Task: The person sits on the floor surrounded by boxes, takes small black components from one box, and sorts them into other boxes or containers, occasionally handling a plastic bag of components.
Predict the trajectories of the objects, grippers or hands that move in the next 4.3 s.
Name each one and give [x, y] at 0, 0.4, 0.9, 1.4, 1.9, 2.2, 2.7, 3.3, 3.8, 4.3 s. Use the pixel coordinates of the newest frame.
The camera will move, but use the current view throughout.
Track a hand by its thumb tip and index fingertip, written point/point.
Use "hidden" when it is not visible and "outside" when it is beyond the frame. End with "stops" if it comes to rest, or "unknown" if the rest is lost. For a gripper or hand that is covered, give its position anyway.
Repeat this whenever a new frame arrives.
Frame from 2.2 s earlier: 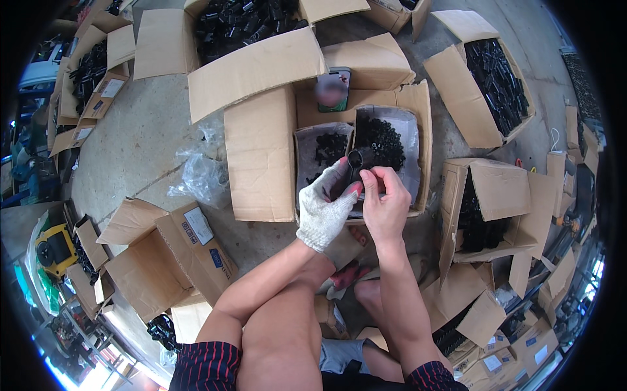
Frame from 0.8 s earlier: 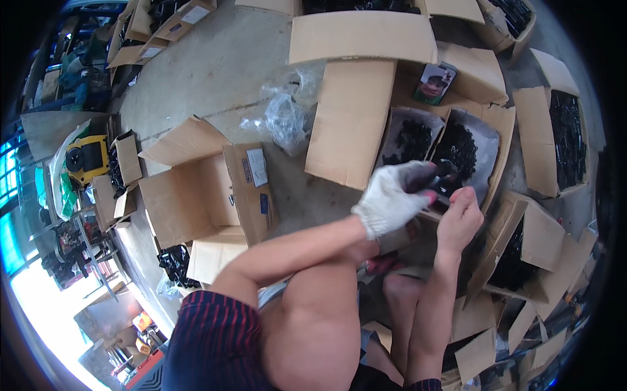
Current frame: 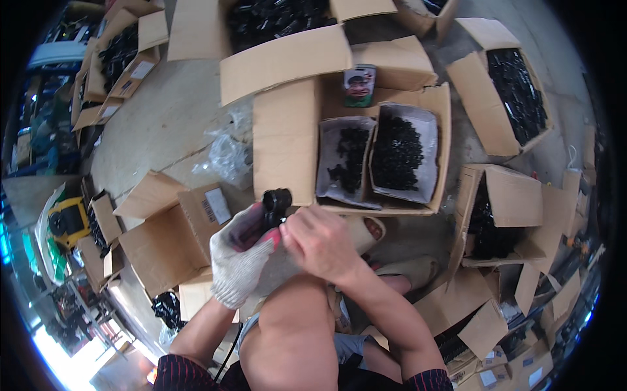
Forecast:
black metal pipe clamp: [273, 209] [285, 208] [164, 221] hidden hidden hidden hidden hidden hidden hidden
black metal pipe clamp: hidden hidden hidden hidden [478, 234] [415, 226] [377, 197] [397, 191] [394, 198] [388, 198]
left hand: [280, 234]/[264, 204] [282, 237]/[269, 207] [168, 231]/[163, 223] [151, 208]/[147, 202] [439, 217]/[436, 152] [411, 231]/[410, 218] [365, 188]/[373, 188] [379, 191]/[387, 179] [387, 229]/[388, 177] [384, 233]/[387, 183]
right hand: [287, 225]/[298, 224] [289, 222]/[306, 229] [477, 224]/[477, 230] [472, 217]/[477, 220] [479, 252]/[483, 240] [429, 231]/[426, 222] [401, 218]/[412, 209] [404, 195]/[400, 191] [388, 203]/[405, 186] [395, 205]/[402, 185]

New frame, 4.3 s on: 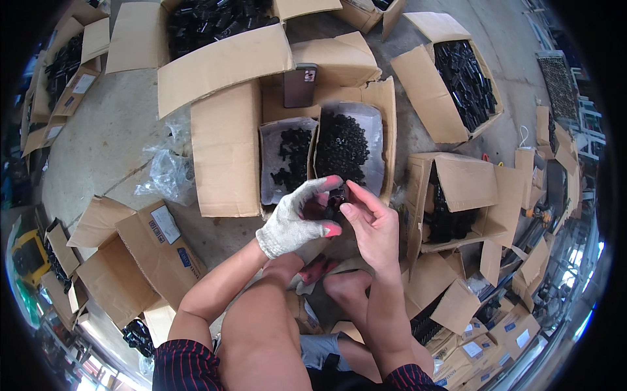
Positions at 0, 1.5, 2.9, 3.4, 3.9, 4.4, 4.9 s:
black metal pipe clamp: [335, 199] [236, 152] [314, 176] [334, 166] [333, 170] [322, 165] [305, 170]
left hand: [336, 235]/[332, 183] [225, 164]/[226, 129] [322, 202]/[318, 148] [324, 182]/[318, 154] [320, 187]/[319, 159] [311, 173]/[315, 167] [308, 178]/[303, 172]
right hand: [343, 205]/[348, 184] [277, 158]/[277, 155] [329, 184]/[329, 180] [337, 172]/[337, 165] [333, 173]/[331, 166] [334, 156]/[340, 150] [334, 156]/[339, 152]

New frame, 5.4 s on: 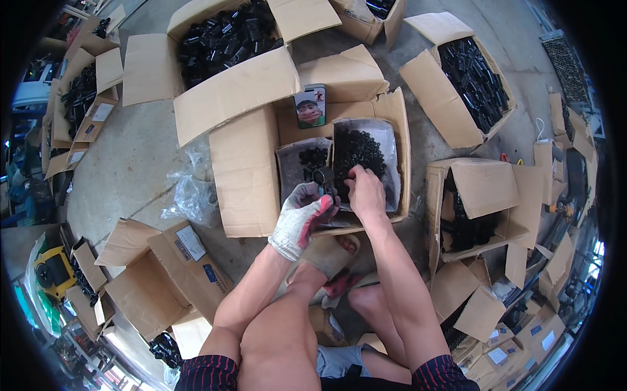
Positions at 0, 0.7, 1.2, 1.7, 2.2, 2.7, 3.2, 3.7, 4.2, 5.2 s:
black metal pipe clamp: [324, 186] [332, 185] [335, 186] [336, 190] [332, 190] [343, 189] [350, 192] [264, 204] [136, 277] hidden
left hand: [326, 199]/[319, 190] [332, 205]/[324, 191] [343, 206]/[330, 187] [345, 208]/[330, 190] [340, 211]/[329, 189] [346, 215]/[334, 198] [348, 222]/[336, 200] [265, 220]/[260, 199] [136, 273]/[135, 272] [379, 259]/[393, 208]
right hand: [351, 181]/[353, 177] [341, 196]/[344, 190] [345, 192]/[349, 192] [352, 191]/[355, 200] [349, 197]/[354, 200] [354, 201]/[362, 204] [365, 199]/[368, 215] [463, 215]/[452, 219] [448, 236]/[462, 232] [400, 229]/[394, 223]

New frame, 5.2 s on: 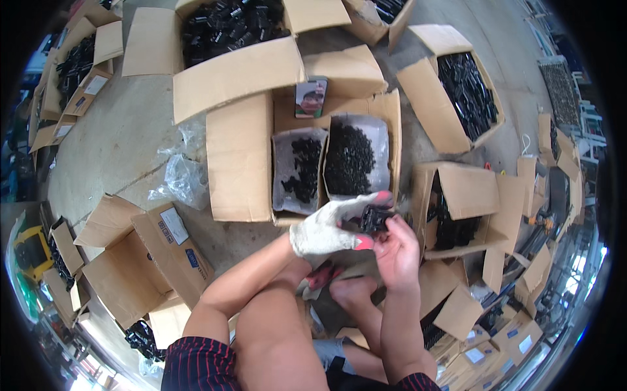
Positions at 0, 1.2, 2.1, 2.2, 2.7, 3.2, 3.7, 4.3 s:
black metal pipe clamp: [374, 219] [321, 194] [256, 152] [260, 156] [307, 183] [321, 188] [324, 190] [335, 197]
left hand: [370, 248]/[384, 201] [318, 193]/[314, 170] [247, 151]/[243, 130] [250, 153]/[247, 133] [302, 184]/[298, 154] [321, 195]/[313, 160] [327, 201]/[319, 162] [334, 219]/[334, 178]
right hand: [389, 222]/[384, 217] [335, 212]/[335, 203] [297, 181]/[299, 177] [300, 185]/[305, 179] [338, 192]/[334, 184] [335, 195]/[339, 190] [338, 194]/[340, 188] [350, 200]/[352, 195]

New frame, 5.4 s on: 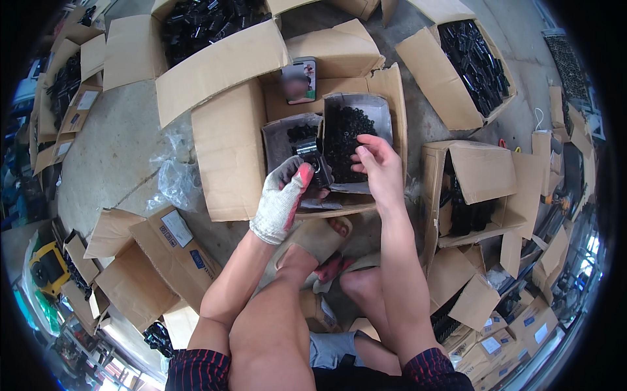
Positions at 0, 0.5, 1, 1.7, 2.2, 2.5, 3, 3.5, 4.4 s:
black metal pipe clamp: [313, 163] [319, 165] [317, 162] [325, 159] [334, 163] [329, 162] [338, 174] [330, 192] hidden
left hand: [310, 167]/[318, 165] [315, 173]/[315, 165] [318, 176]/[310, 165] [329, 179]/[317, 162] [331, 184]/[322, 169] [331, 184]/[320, 169] [335, 198]/[330, 179] [320, 213]/[314, 191] [160, 262]/[158, 262]
right hand: [353, 153]/[353, 140] [362, 144]/[360, 140] [345, 153]/[346, 147] [338, 168]/[339, 159] [335, 165]/[344, 173] [335, 171]/[341, 173] [339, 182]/[353, 191] [433, 197]/[421, 210] [464, 195]/[471, 202]

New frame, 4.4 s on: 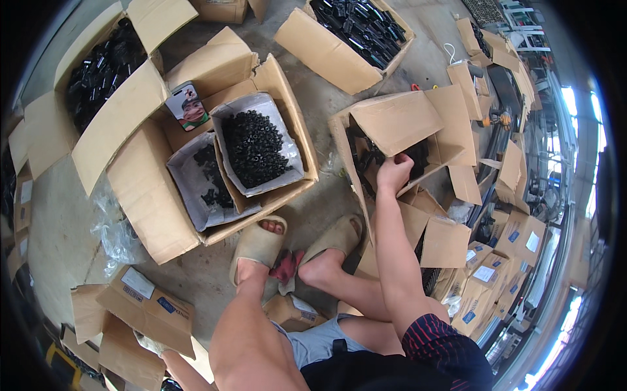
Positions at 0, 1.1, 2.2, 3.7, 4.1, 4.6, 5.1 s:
black metal pipe clamp: hidden [334, 191] [253, 203] [240, 210] [224, 212] [159, 203] [178, 194]
left hand: [141, 320]/[139, 320] [312, 231]/[321, 185] [229, 194]/[251, 183] [249, 233]/[230, 193] [227, 223]/[210, 189] [158, 211]/[142, 189] [176, 202]/[158, 179]
right hand: [390, 151]/[400, 155] [350, 198]/[351, 189] [268, 207]/[266, 186] [240, 212]/[240, 190] [271, 156]/[270, 148] [212, 185]/[213, 183] [219, 184]/[222, 179]

